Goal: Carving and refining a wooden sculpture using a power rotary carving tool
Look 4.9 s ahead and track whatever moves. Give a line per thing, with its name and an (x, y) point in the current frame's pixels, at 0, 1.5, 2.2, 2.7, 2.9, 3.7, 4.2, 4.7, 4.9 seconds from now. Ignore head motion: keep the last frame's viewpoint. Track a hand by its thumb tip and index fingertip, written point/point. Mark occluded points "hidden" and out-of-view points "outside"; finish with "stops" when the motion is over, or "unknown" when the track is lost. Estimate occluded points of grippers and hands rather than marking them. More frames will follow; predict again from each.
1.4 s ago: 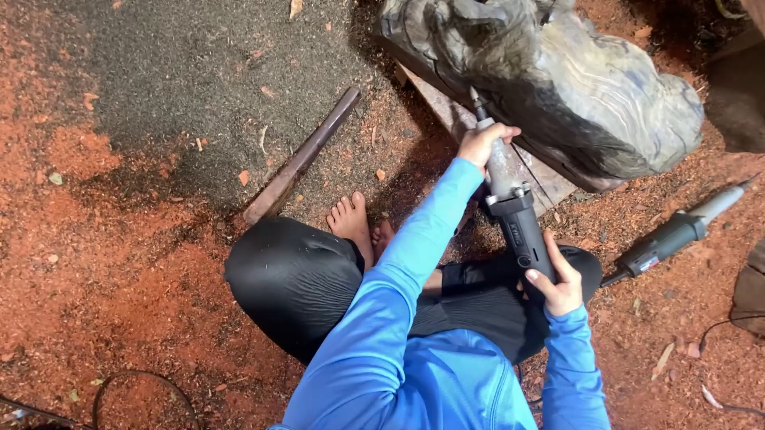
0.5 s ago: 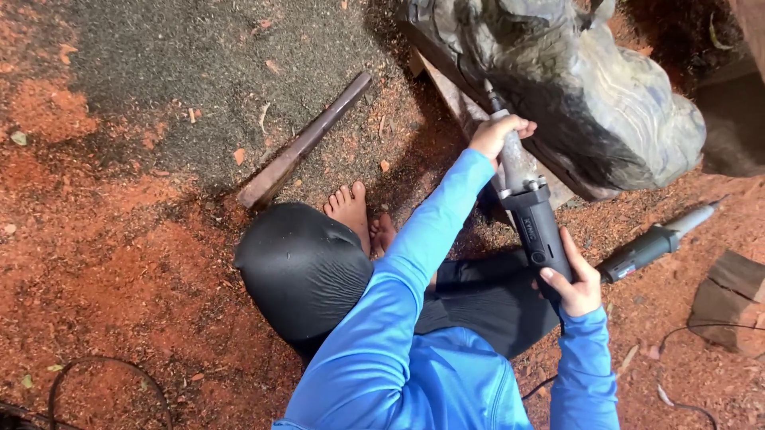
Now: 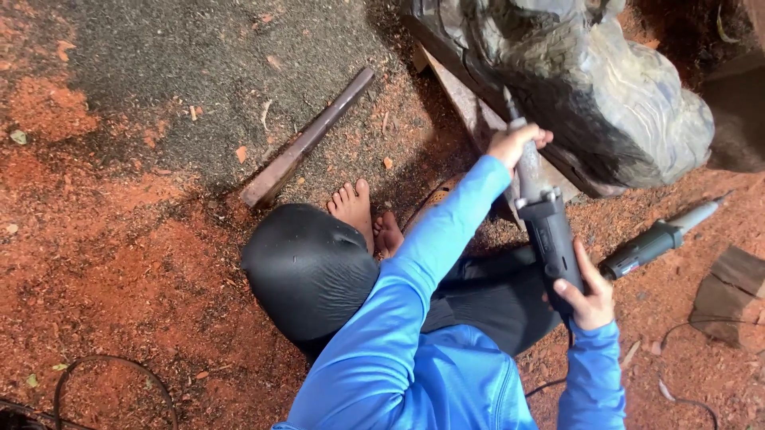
black and silver rotary carving tool: (540, 210) (577, 205) (528, 219) (523, 218) (522, 220) (528, 234) (528, 240) (534, 248) (535, 250)
left hand: (542, 133)/(545, 136) (557, 124)/(561, 128) (536, 146)/(541, 144) (537, 144)/(540, 139) (538, 146)/(540, 140) (536, 160)/(541, 154) (528, 171)/(540, 164) (536, 178)/(546, 170) (535, 181)/(548, 172)
right hand: (559, 281)/(579, 240) (608, 291)/(627, 238) (530, 285)/(557, 248) (528, 287)/(553, 251) (528, 290)/(553, 255) (537, 302)/(558, 266) (537, 316)/(558, 274) (544, 325)/(566, 282) (546, 327)/(567, 283)

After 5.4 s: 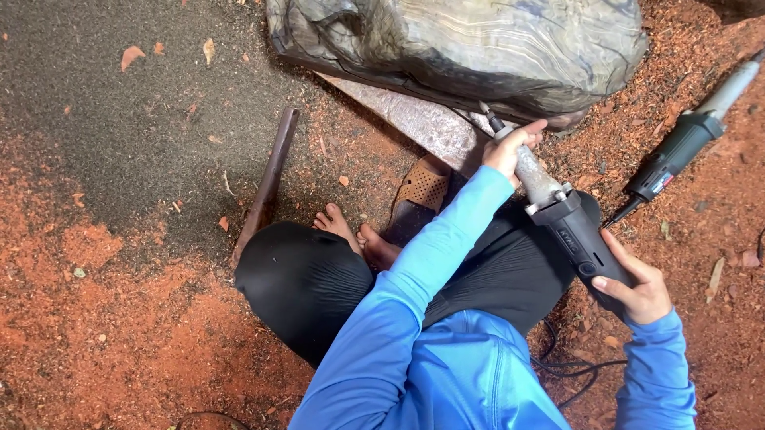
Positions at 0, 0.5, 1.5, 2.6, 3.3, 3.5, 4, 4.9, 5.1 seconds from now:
black and silver rotary carving tool: (557, 210) (562, 216) (560, 226) (537, 220) (615, 244) (620, 252) (701, 295) (636, 256) (655, 264)
gray wooden buffalo sculpture: (457, 42) (457, 42) (457, 42) (457, 42) outside outside outside (439, 4) (452, 4)
left hand: (530, 138)/(538, 125) (536, 144)/(546, 129) (544, 147)/(555, 137) (501, 107)/(508, 109) outside (384, 7)/outside (611, 87)/(623, 58) (497, 150)/(428, 110) (526, 137)/(452, 92)
right hand: (597, 289)/(605, 234) (601, 295)/(610, 242) (587, 311)/(605, 258) (519, 286)/(493, 259) (570, 305)/(544, 266) (572, 309)/(549, 270) (630, 339)/(610, 292) (596, 310)/(565, 275) (611, 319)/(579, 283)

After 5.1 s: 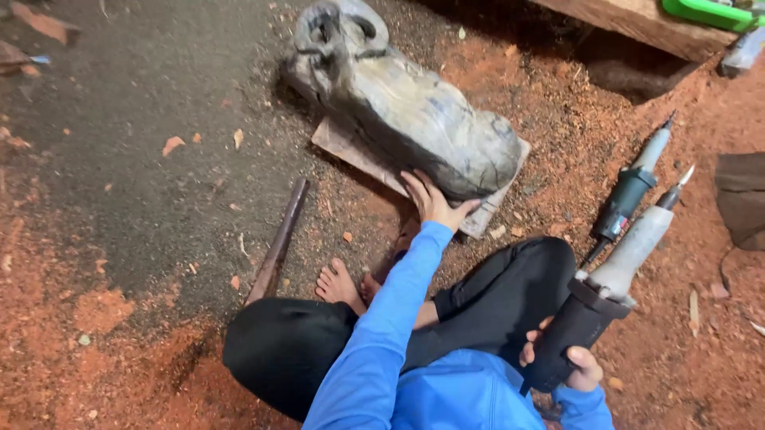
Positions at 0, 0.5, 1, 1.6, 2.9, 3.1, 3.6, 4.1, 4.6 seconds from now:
black and silver rotary carving tool: (601, 296) (637, 337) (485, 270) (456, 247) (468, 247) (470, 245) (472, 246) (476, 248) (482, 222)
gray wooden buffalo sculpture: (404, 110) (407, 104) (383, 123) stops
left hand: (479, 199)/(415, 170) (475, 178)/(412, 152) (485, 212)/(494, 197) (431, 185)/(438, 190) (448, 185)/(450, 190) (449, 185)/(451, 186) (452, 184)/(455, 187) (457, 185)/(461, 184) (446, 168)/(449, 177)
right hand: (576, 352)/(544, 322) (601, 396)/(568, 356) (483, 324)/(485, 312) (495, 319)/(493, 261) (502, 321)/(503, 266) (510, 326)/(508, 263) (508, 329)/(510, 266) (512, 333)/(516, 270) (543, 311)/(537, 252)

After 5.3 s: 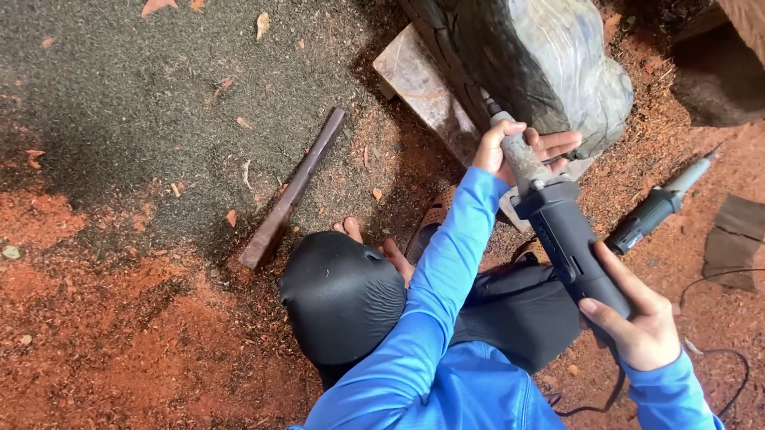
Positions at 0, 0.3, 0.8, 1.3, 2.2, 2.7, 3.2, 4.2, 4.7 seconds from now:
black and silver rotary carving tool: (549, 205) (544, 204) (541, 204) (542, 209) (563, 220) (568, 211) (569, 217) (505, 238) (506, 236)
left hand: (518, 127)/(524, 144) (514, 132)/(515, 144) (512, 132)/(516, 144) (512, 139)/(516, 148) (537, 148)/(535, 158) (533, 136)/(535, 152) (538, 144)/(537, 156) (499, 164)/(502, 164) (501, 161)/(510, 164)
right hand: (586, 313)/(598, 246) (578, 314)/(590, 247) (571, 314)/(585, 251) (575, 319)/(590, 253) (613, 337)/(621, 265) (618, 328)/(625, 255) (619, 334)/(627, 262) (511, 324)/(534, 277) (513, 329)/(538, 279)

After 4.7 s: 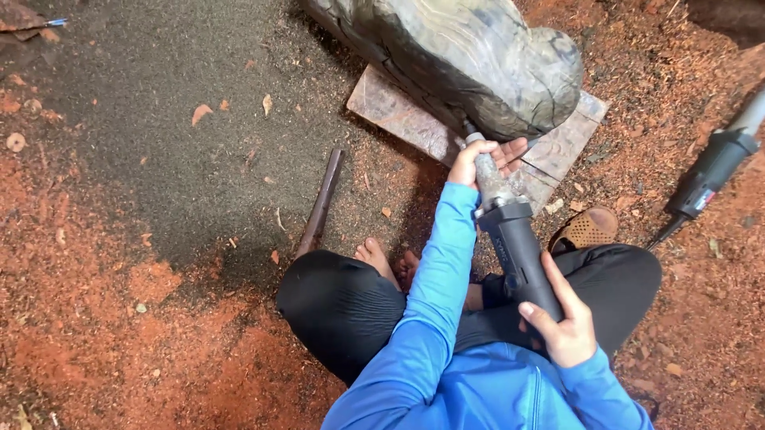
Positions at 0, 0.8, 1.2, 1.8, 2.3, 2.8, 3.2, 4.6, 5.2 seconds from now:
black and silver rotary carving tool: (506, 219) (513, 240) (489, 230) (489, 231) (490, 235) (502, 240) (481, 217) stops
left hand: (489, 147)/(499, 147) (494, 156)/(494, 162) (477, 157)/(474, 167) (479, 158)/(475, 166) (481, 162)/(471, 166) (486, 169)/(495, 161) (466, 145)/(484, 140) (474, 155)/(484, 152) (482, 151)/(490, 150)
right hand: (526, 312)/(547, 255) (535, 332)/(547, 284) (499, 322)/(514, 273) (489, 323)/(507, 276) (494, 328)/(511, 281) (517, 331)/(535, 281) (499, 271)/(501, 247) (494, 280)/(488, 265) (498, 279)/(489, 266)

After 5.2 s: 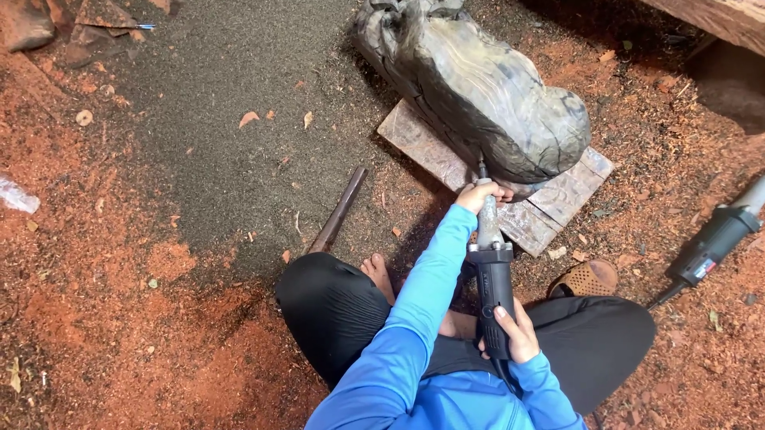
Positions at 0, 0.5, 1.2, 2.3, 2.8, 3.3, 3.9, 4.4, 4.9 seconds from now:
black and silver rotary carving tool: (490, 256) (499, 230) (493, 209) (491, 198) (492, 202) (492, 205) (498, 210) (494, 218) (436, 189)
left hand: (497, 190)/(506, 191) (492, 168)/(492, 182) (486, 152)/(489, 160) (478, 142)/(481, 149) (481, 143)/(485, 148) (483, 147)/(485, 151) (488, 155)/(494, 153) (504, 150)/(506, 152) (449, 121)/(439, 128)
right hand: (501, 310)/(494, 298) (502, 310)/(515, 260) (495, 277)/(513, 240) (493, 271)/(515, 230) (497, 268)/(512, 233) (492, 270)/(515, 234) (505, 278)/(526, 237) (490, 299)/(501, 258) (433, 270)/(430, 245)

